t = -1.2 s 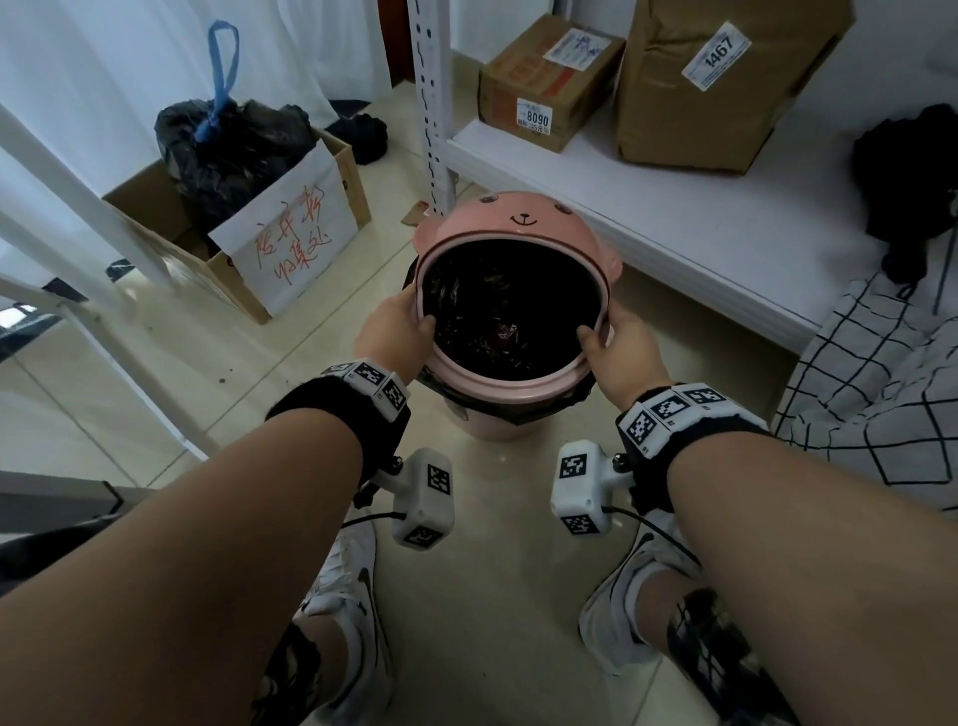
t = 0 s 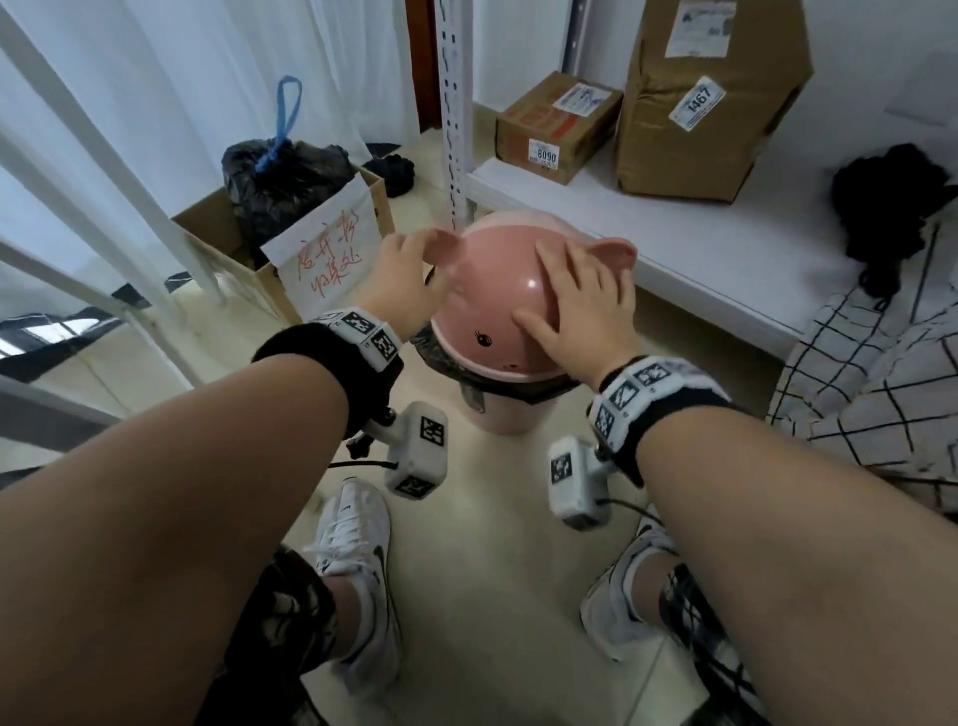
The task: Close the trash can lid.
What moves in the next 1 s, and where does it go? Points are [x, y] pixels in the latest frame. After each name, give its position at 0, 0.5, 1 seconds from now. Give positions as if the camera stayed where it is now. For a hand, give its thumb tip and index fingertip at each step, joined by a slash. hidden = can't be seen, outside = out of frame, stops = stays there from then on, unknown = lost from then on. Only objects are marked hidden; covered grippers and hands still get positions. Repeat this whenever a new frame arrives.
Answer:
pink bear-shaped trash can lid: [512, 296] [535, 278] [585, 258]
left hand: [453, 265]/[438, 239] [518, 300]/[484, 227] [552, 267]/[543, 203]
right hand: [518, 309]/[542, 243] [541, 326]/[574, 234] [588, 276]/[626, 207]

